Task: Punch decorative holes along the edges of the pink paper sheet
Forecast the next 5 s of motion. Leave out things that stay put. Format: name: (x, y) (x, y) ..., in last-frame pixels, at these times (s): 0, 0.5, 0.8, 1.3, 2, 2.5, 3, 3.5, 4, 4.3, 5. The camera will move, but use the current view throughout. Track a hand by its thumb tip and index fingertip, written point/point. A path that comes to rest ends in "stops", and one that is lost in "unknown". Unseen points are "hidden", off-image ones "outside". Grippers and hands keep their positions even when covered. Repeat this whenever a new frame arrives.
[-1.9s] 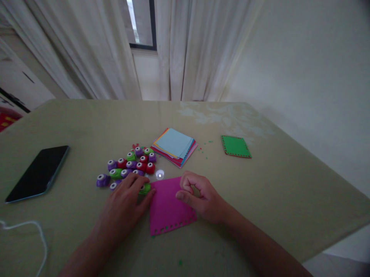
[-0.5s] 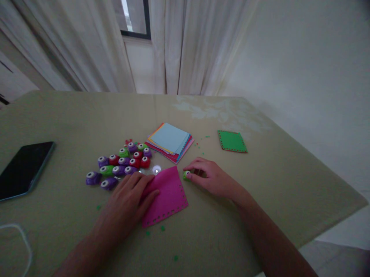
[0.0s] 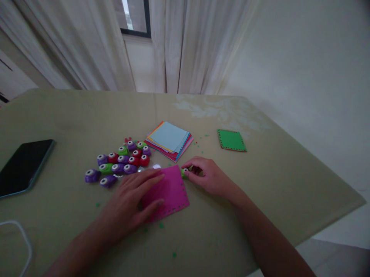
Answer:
pink paper sheet: (165, 193) (166, 188) (167, 192) (159, 199) stops
green craft punch: (185, 173) (185, 172) (185, 174) (179, 180) (175, 178) (172, 186) stops
left hand: (161, 198)/(165, 176) (163, 204)/(166, 175) (165, 206)/(171, 176) (170, 209)/(167, 173) stops
right hand: (185, 172)/(182, 170) (186, 173)/(183, 170) (185, 173)/(182, 171) (179, 181)/(175, 178) (175, 179)/(171, 176) (172, 188)/(169, 183) (171, 187)/(169, 183) (171, 189)/(169, 184) (171, 189)/(169, 184) (171, 188)/(168, 184) (183, 166)/(194, 183)

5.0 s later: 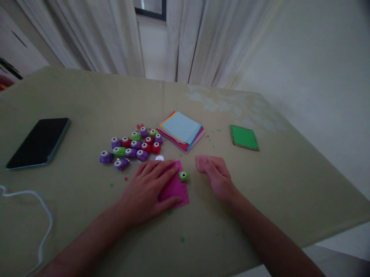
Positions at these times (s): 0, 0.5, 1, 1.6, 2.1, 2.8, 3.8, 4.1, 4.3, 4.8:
pink paper sheet: (170, 186) (172, 185) (173, 185) (173, 185) (173, 185) (176, 192) (174, 193) (173, 190) (172, 186) (173, 186)
green craft punch: (184, 176) (184, 176) (184, 176) (184, 176) (194, 167) (209, 148) stops
red craft punch: (156, 148) (156, 148) (156, 148) (156, 148) (156, 148) (156, 148) (194, 163) (192, 166) stops
left hand: (179, 197)/(180, 166) (180, 196)/(180, 166) (182, 196)/(181, 166) (182, 196)/(180, 166) (182, 197)/(180, 164) (188, 209)/(184, 170) (184, 213)/(185, 169) (181, 205)/(184, 169) (181, 201)/(181, 167) (181, 200)/(180, 166)
right hand: (199, 157)/(208, 176) (194, 145)/(203, 166) (192, 146)/(207, 173) (193, 150)/(206, 171) (192, 168)/(189, 166) (176, 154)/(174, 146) (196, 166)/(191, 161) (193, 170)/(188, 165) (192, 171)/(187, 165) (190, 174)/(188, 168)

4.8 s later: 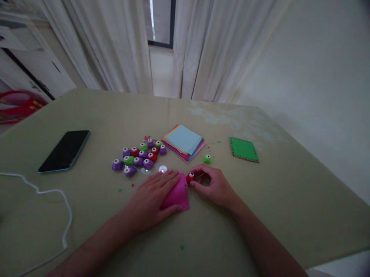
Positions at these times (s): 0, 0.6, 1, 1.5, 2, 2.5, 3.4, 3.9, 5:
red craft punch: (191, 177) (190, 178) (189, 182) (189, 182) (186, 183) (186, 183) (206, 160) stops
right hand: (190, 183)/(189, 176) (190, 182)/(189, 176) (190, 187)/(187, 179) (190, 186)/(187, 180) (188, 186)/(182, 179) (188, 186)/(182, 179) (193, 161)/(206, 188) (198, 159)/(207, 181) (184, 160)/(180, 154)

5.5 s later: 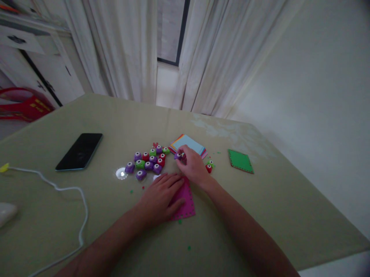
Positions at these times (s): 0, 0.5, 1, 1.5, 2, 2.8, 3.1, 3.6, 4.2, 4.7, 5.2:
purple craft punch: (180, 155) (199, 181) (197, 180) (195, 179) (194, 180) stops
right hand: (179, 160)/(177, 155) (196, 185)/(195, 181) (195, 185)/(194, 178) (193, 185)/(194, 175) (192, 185)/(193, 178) (192, 185)/(191, 180) (192, 185)/(191, 181) (192, 185)/(191, 180) (201, 172)/(209, 185) (183, 165)/(191, 181) (188, 185)/(188, 179)

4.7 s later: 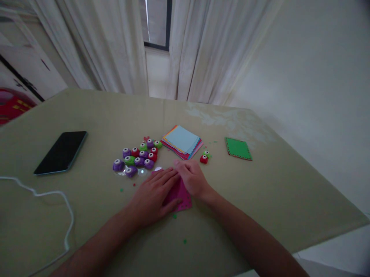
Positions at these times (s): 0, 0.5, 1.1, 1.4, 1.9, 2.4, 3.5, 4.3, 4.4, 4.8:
pink paper sheet: (175, 192) (175, 192) (176, 195) (178, 199) (181, 206) (176, 202) (166, 204) stops
purple craft punch: (185, 175) (185, 175) (201, 160) stops
purple craft punch: (149, 164) (149, 164) (149, 164) (149, 164) (147, 164) (184, 168) (184, 174) stops
left hand: (179, 200)/(181, 176) (179, 199)/(181, 174) (180, 204)/(183, 176) (182, 208)/(185, 180) (183, 212)/(180, 194) (180, 212)/(185, 183) (174, 192)/(175, 176) stops
right hand: (173, 159)/(184, 175) (182, 178)/(181, 172) (199, 160)/(198, 157) (193, 160)/(191, 154) (142, 169)/(143, 165) (181, 168)/(182, 167) (182, 174)/(182, 171) stops

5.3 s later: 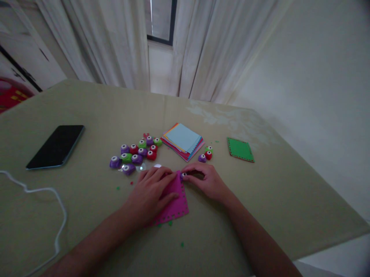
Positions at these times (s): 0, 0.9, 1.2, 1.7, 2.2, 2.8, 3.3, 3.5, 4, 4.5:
pink paper sheet: (168, 199) (169, 198) (170, 198) (169, 198) (171, 197) (170, 198) (171, 197) (171, 196) (173, 199) (175, 189)
purple craft punch: (184, 176) (182, 174) (182, 175) (183, 175) (183, 175) (183, 175) (192, 168) (198, 162) (202, 157) (202, 157)
red craft punch: (151, 155) (151, 155) (151, 155) (151, 155) (151, 155) (151, 155) (151, 155) (151, 155) (151, 155) (172, 160)
left hand: (176, 192)/(178, 175) (176, 191)/(179, 174) (177, 192)/(179, 175) (176, 192)/(179, 175) (177, 191)/(180, 175) (177, 192)/(178, 177) (176, 191)/(177, 177) (176, 191)/(177, 176) (180, 198)/(184, 182) (172, 199)/(188, 184)
right hand: (182, 177)/(181, 174) (181, 174)/(179, 171) (181, 175)/(179, 171) (185, 170)/(186, 166) (192, 151)/(202, 171) (187, 147)/(196, 169) (188, 169)/(188, 167) (194, 162)/(194, 159) (167, 160)/(166, 154) (172, 162)/(169, 162)

